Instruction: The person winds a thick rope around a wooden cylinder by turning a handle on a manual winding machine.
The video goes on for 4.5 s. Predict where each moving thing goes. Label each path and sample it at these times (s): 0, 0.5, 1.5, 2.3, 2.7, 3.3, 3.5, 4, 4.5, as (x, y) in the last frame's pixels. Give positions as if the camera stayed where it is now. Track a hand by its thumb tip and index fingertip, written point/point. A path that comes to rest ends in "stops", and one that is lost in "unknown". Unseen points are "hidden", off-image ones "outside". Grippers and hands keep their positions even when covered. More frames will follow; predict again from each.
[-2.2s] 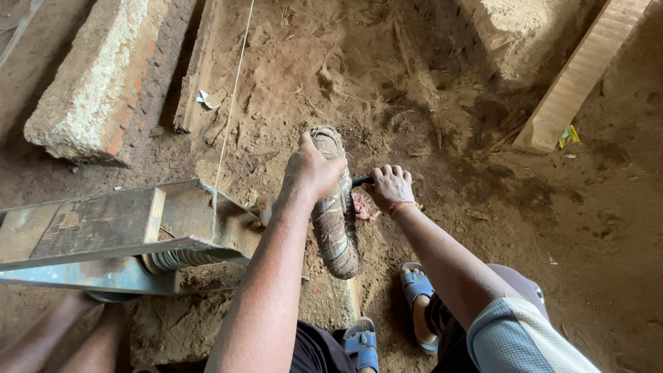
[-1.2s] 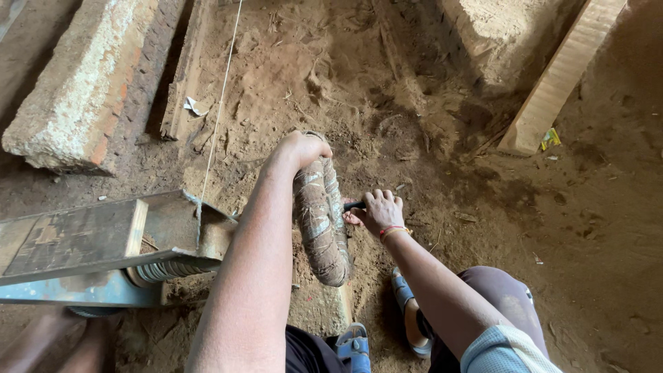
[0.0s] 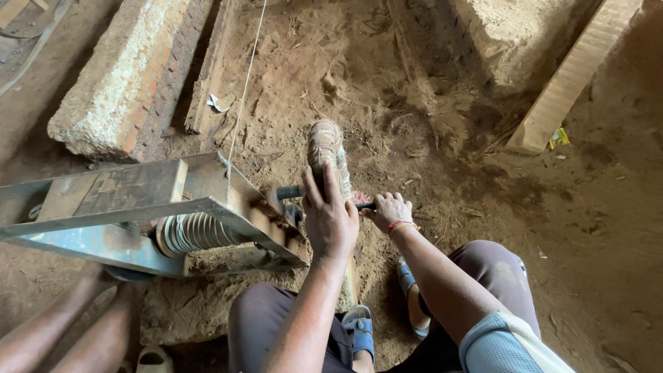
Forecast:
left hand: (347, 200)/(323, 161) (347, 206)/(323, 168) (331, 172)/(316, 125) (325, 149)/(316, 117) (324, 149)/(316, 117) (327, 140)/(319, 115) (329, 141)/(322, 121) (334, 140)/(326, 130) (339, 136)/(332, 133)
right hand: (360, 213)/(376, 205) (362, 222)/(377, 216) (363, 236)/(379, 233) (366, 237)/(378, 235) (369, 233)/(377, 232) (375, 226)/(379, 218) (382, 219)/(384, 215) (420, 196)/(400, 196) (428, 193)/(404, 193)

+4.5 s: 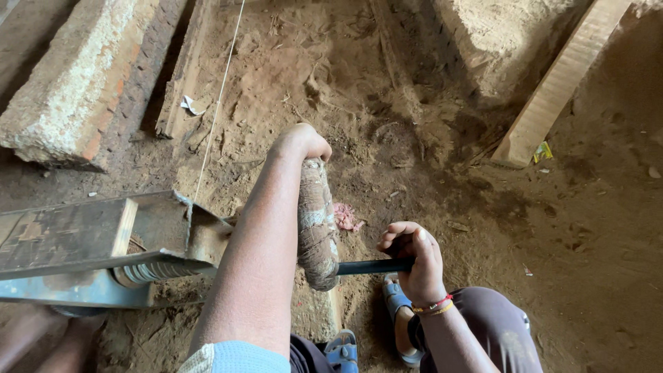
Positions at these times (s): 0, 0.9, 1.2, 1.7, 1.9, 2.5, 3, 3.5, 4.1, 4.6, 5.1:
left hand: (323, 159)/(315, 153) (324, 201)/(293, 148) (324, 200)/(296, 141) (318, 182)/(307, 145) (326, 176)/(310, 144) (322, 143)/(314, 148) (288, 253)/(287, 221) (314, 278)/(318, 253) (312, 278)/(320, 250) (327, 277)/(322, 250) (326, 266)/(325, 246)
right hand: (421, 232)/(394, 228) (438, 207)/(406, 203) (409, 196)/(391, 195) (373, 170)/(378, 180) (374, 159)/(381, 172) (369, 137)/(376, 152) (364, 118)/(374, 135) (363, 102)/(375, 120) (363, 93)/(373, 112) (363, 89)/(374, 108) (362, 87)/(371, 104)

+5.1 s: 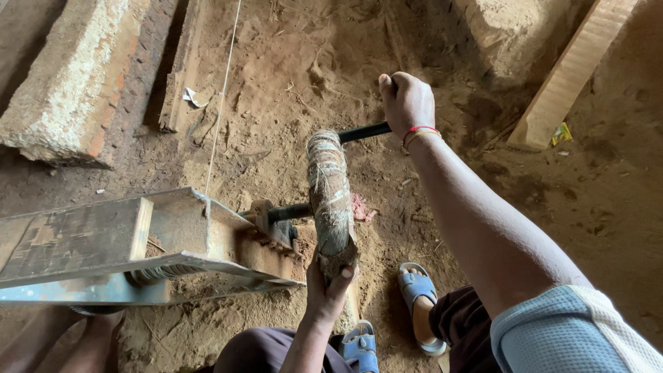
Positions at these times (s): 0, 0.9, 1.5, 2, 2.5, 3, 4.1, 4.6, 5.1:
rope-wrapped hand wheel with crank handle: (330, 202) (330, 201) (328, 197) (331, 199) (330, 201) (331, 203) (327, 210) stops
left hand: (351, 269)/(346, 246) (338, 240)/(339, 229) (349, 250)/(313, 224) (343, 230)/(325, 211) (343, 216)/(314, 194) (353, 215)/(299, 174) (337, 170)/(298, 130) (335, 156)/(321, 152) (331, 173)/(308, 142)
right hand: (383, 74)/(391, 93) (375, 80)/(384, 95) (374, 80)/(382, 95) (374, 94)/(381, 108) (356, 152)/(370, 138) (356, 158)/(368, 147) (358, 198)/(371, 188) (357, 220)/(373, 210) (357, 229)/(374, 222)

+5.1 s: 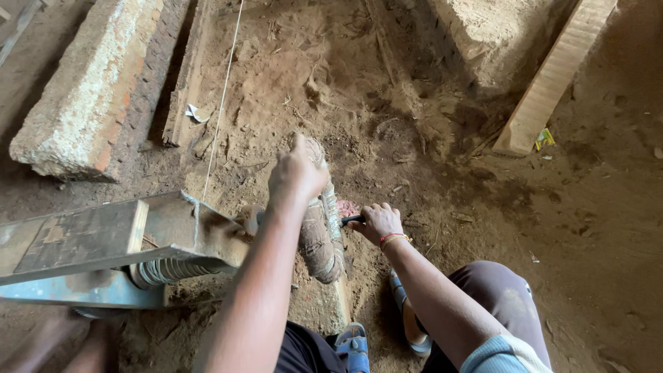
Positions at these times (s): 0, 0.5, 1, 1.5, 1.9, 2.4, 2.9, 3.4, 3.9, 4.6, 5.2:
left hand: (316, 170)/(295, 143) (325, 215)/(288, 177) (326, 219)/(289, 187) (322, 194)/(284, 155) (317, 178)/(286, 141) (304, 170)/(287, 139) (306, 166)/(294, 146) (309, 160)/(298, 140) (319, 157)/(315, 156) (280, 187)/(282, 174) (328, 270)/(330, 256)
right hand: (347, 225)/(364, 219) (348, 236)/(366, 231) (349, 251)/(369, 248) (352, 262)/(373, 257) (355, 266)/(373, 260) (356, 266)/(371, 261) (361, 257)/(365, 246) (409, 217)/(391, 221) (418, 222)/(396, 220) (435, 216)/(407, 202) (419, 180)/(399, 173)

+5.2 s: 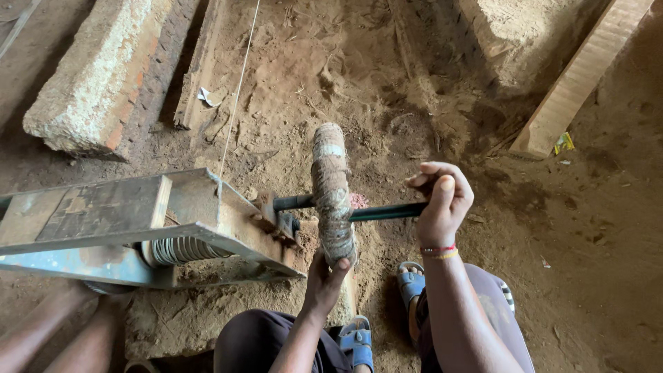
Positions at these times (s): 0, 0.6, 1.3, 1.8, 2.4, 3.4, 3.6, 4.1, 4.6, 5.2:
left hand: (344, 262)/(344, 249) (340, 239)/(343, 235) (340, 270)/(343, 240) (348, 275)/(341, 242) (348, 257)/(337, 233) (349, 249)/(345, 232) (348, 242)/(347, 236) (345, 236)/(344, 223) (338, 218)/(339, 209) (356, 215)/(307, 177)
right hand: (448, 174)/(426, 167) (407, 125)/(404, 142) (394, 94)/(398, 115) (391, 80)/(397, 106) (389, 75)/(399, 97) (384, 80)/(390, 98) (383, 84)/(392, 101) (358, 137)/(373, 130) (357, 150)/(373, 143) (357, 155)/(376, 152)

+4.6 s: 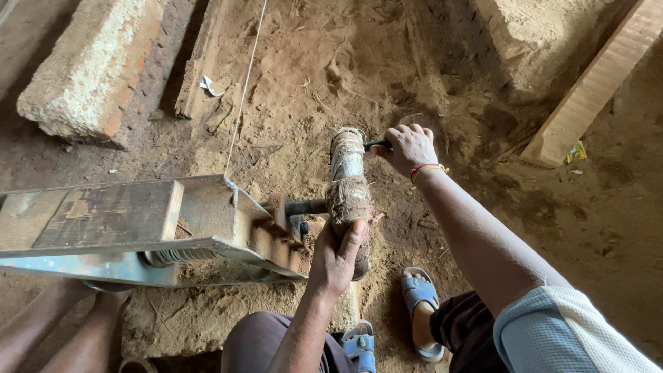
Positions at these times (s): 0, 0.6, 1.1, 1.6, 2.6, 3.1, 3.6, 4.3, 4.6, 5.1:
left hand: (358, 225)/(356, 214) (376, 223)/(327, 181) (373, 207)/(325, 164) (368, 187)/(321, 145) (365, 162)/(330, 134) (364, 150)/(345, 144) (362, 190)/(333, 141) (361, 227)/(341, 178) (354, 216)/(333, 158) (364, 200)/(327, 161)
right hand: (373, 151)/(389, 144) (372, 156)/(391, 154) (371, 162)/(387, 157) (372, 172)/(387, 163) (374, 200)/(390, 195) (374, 211)/(389, 206) (373, 213)/(387, 207) (370, 230)/(387, 224) (371, 238)/(386, 232) (373, 249)/(389, 248)

